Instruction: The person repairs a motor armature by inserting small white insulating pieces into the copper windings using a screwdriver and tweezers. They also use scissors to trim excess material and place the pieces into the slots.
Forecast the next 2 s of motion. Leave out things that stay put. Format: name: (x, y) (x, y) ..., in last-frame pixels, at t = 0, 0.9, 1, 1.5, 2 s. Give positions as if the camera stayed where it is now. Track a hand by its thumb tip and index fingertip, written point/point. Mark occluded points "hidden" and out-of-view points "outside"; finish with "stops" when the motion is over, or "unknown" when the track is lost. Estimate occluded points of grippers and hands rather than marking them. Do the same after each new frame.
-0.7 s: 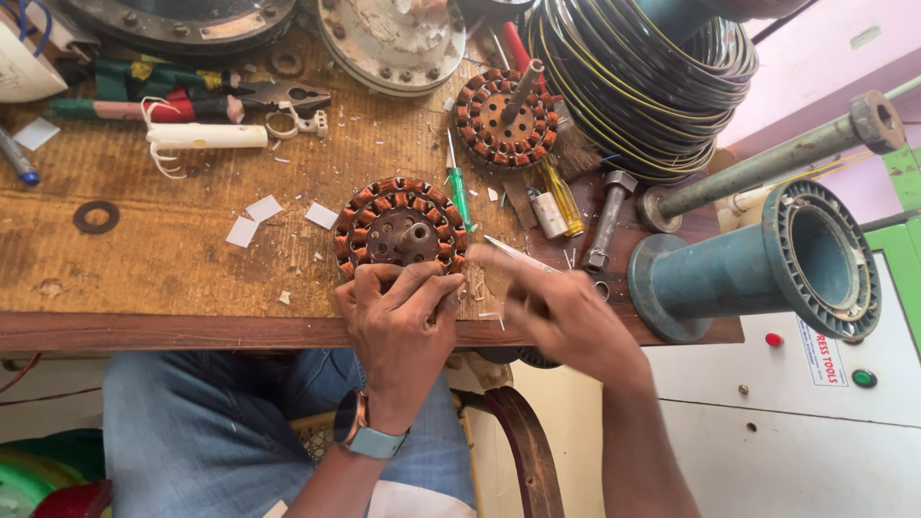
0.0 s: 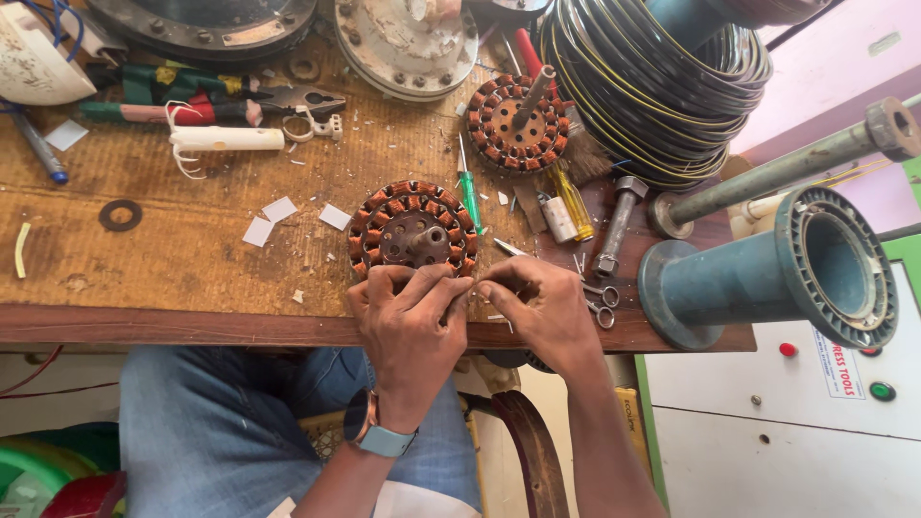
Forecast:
left hand: (467, 293)/(466, 280) (469, 294)/(466, 288) (468, 293)/(464, 287) (452, 339)/(442, 337) (404, 351)/(393, 341)
right hand: (487, 291)/(487, 277) (666, 341)/(665, 349) (770, 364)/(754, 384) (476, 318)/(474, 290) (443, 359)/(449, 336)

